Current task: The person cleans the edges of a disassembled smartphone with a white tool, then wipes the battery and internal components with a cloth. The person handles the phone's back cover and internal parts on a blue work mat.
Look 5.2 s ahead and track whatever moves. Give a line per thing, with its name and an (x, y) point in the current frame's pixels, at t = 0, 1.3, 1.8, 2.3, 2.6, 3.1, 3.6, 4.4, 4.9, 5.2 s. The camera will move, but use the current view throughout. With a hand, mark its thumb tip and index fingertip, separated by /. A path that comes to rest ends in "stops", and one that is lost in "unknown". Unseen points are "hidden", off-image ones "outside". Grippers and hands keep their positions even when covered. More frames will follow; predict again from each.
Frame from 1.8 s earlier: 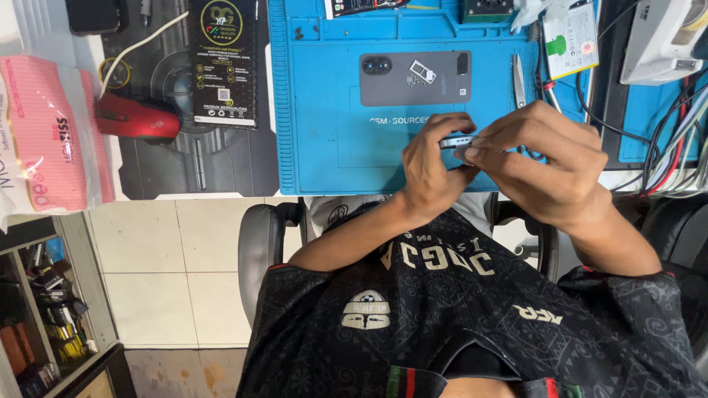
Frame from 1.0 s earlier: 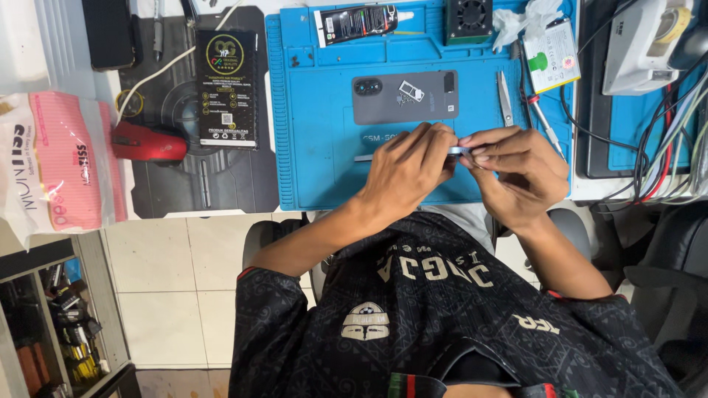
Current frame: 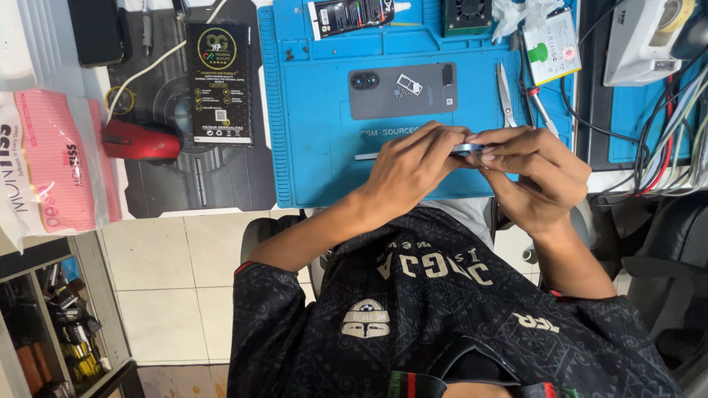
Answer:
smartphone body without back cover: (429, 151) (441, 157) (446, 152) (442, 150) (443, 150) (438, 151) (439, 151) (432, 152) stops
small round gray pry tool: (475, 158) (492, 164) (500, 157) (481, 156) (474, 156) (461, 157) (454, 158) (440, 161) (430, 162) (430, 162)
left hand: (463, 161)/(460, 138) (471, 161)/(477, 149) (452, 156)/(469, 139) (434, 166)/(439, 146) (434, 164)/(438, 145) (434, 164)/(440, 144) (434, 165)/(441, 144) (415, 167)/(419, 147) stops
right hand: (472, 158)/(491, 158) (497, 163)/(506, 166) (498, 156)/(509, 161) (480, 154)/(490, 155) (473, 158)/(481, 156) (462, 160)/(473, 158) (454, 161)/(464, 159) (439, 162)/(446, 161) (426, 164)/(433, 161) (427, 162)/(434, 160)

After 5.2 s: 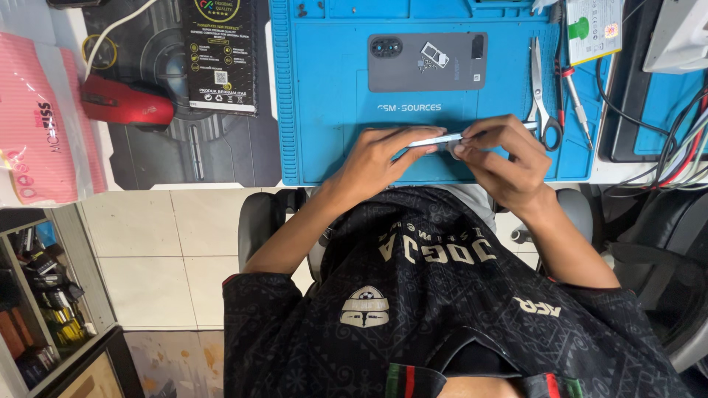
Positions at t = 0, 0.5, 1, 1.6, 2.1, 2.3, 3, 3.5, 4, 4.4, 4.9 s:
small round gray pry tool: (456, 150) (455, 152) (444, 152) (437, 150) (437, 154) (435, 155) (444, 156) (445, 154) (428, 154) (423, 152) (422, 147)
right hand: (451, 150)/(461, 149) (450, 152)/(461, 151) (440, 155)/(452, 155) (435, 155)/(445, 153) (436, 161)/(444, 156) (432, 161)/(443, 159) (440, 158)/(449, 156) (441, 158)/(449, 153) (425, 155)/(434, 156) (423, 158)/(430, 154) (424, 150)/(432, 145)

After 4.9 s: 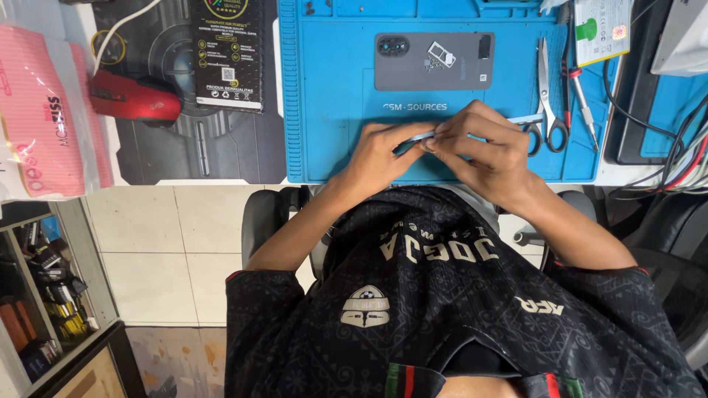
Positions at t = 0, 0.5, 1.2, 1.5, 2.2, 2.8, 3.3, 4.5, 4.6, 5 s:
smartphone body without back cover: (459, 130) (446, 140) (511, 146) (510, 146) (521, 143) (536, 140) (543, 139) (532, 146) (523, 147) (493, 150)
small round gray pry tool: (427, 145) (465, 151) hidden hidden (540, 154) (557, 151) (565, 152) (571, 157) (558, 163) (519, 162)
left hand: (430, 146)/(436, 123) (448, 156)/(456, 125) (521, 157)/(534, 133) (521, 158)/(534, 132) (519, 156)/(540, 126) (537, 158)/(567, 123) (530, 152)/(561, 121) (545, 155)/(545, 89) (528, 155)/(530, 90) (504, 158)/(495, 100)
right hand: (429, 148)/(437, 143) (451, 144)/(472, 151) (517, 151)/(534, 164) (518, 153)/(537, 164) (535, 141)/(555, 152) (561, 138)/(575, 153) (563, 152)/(570, 156) (558, 152)/(582, 156) (546, 159)/(571, 164) (508, 165)/(527, 167)

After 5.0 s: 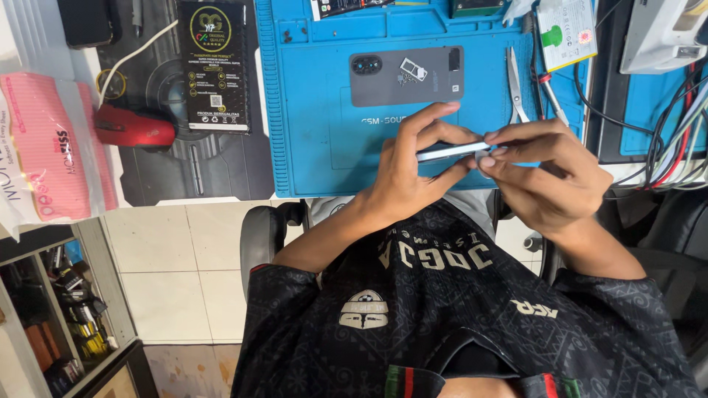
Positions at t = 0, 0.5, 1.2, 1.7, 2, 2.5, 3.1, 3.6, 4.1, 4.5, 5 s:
smartphone body without back cover: (458, 151) (451, 155) (450, 151) (442, 156) (440, 154) (434, 155) (457, 148) (430, 147) (434, 142) stops
small round gray pry tool: (482, 161) (469, 164) (457, 164) (442, 174) (440, 172) (428, 171) (472, 155) (491, 156) (491, 143) (489, 141) (482, 141)
left hand: (474, 159)/(451, 105) (477, 156)/(460, 116) (474, 157)/(457, 124) (470, 153)/(454, 120) (451, 146)/(450, 117) (460, 151)/(445, 113) (459, 152)/(448, 134) (424, 161)/(451, 130) (431, 154)/(451, 123) stops
right hand: (473, 165)/(489, 166) (457, 164)/(469, 159) (454, 166)/(465, 162) (443, 173)/(439, 172) (438, 173)/(450, 170) (430, 183)/(435, 177) (457, 159)/(475, 149) (486, 146)/(503, 154) (488, 136)/(496, 146) (487, 133)/(496, 141) (487, 140)/(491, 138)

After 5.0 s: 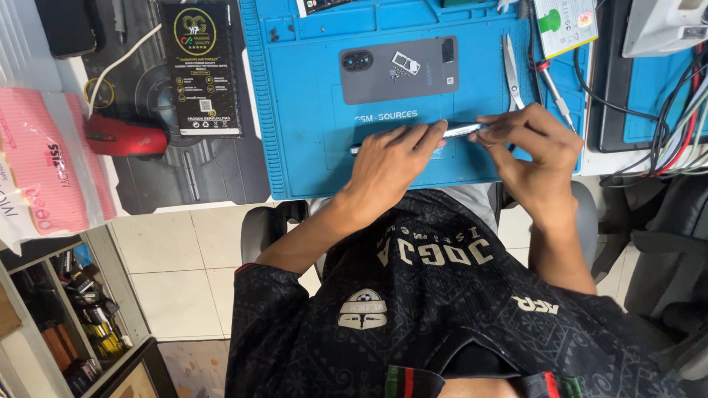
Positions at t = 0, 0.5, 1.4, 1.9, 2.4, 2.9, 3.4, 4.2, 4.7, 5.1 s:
smartphone body without back cover: (429, 137) (430, 138) (412, 138) (411, 142) (412, 143) (416, 138) (428, 147) (424, 152) (418, 132) (414, 136)
small round gray pry tool: (477, 136) (474, 140) (528, 110) hidden hidden hidden hidden hidden hidden hidden
left hand: (430, 149)/(441, 120) (428, 156)/(418, 137) (387, 160)/(393, 147) (400, 181)/(402, 160) (411, 188)/(402, 163) (416, 181)/(406, 160) (427, 186)/(417, 159) (377, 202)/(362, 82) (373, 165)/(367, 83) (375, 168)/(371, 95)
right hand: (482, 135)/(486, 132) (477, 140)/(481, 132) (534, 96)/(523, 106) unknown

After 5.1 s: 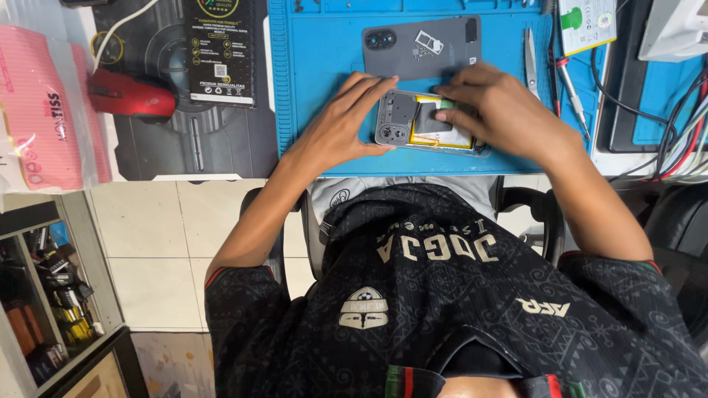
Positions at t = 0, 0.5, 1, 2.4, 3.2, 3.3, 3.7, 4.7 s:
left hand: (390, 153)/(396, 75) (390, 158)/(391, 87) (394, 154)/(392, 99) (401, 153)/(399, 144) (403, 140)/(418, 117) (404, 139)/(422, 113) (406, 137)/(426, 111) (411, 133)/(435, 109)
right hand: (441, 123)/(440, 93) (455, 163)/(454, 88) (457, 154)/(460, 93) (456, 151)/(458, 118) stops

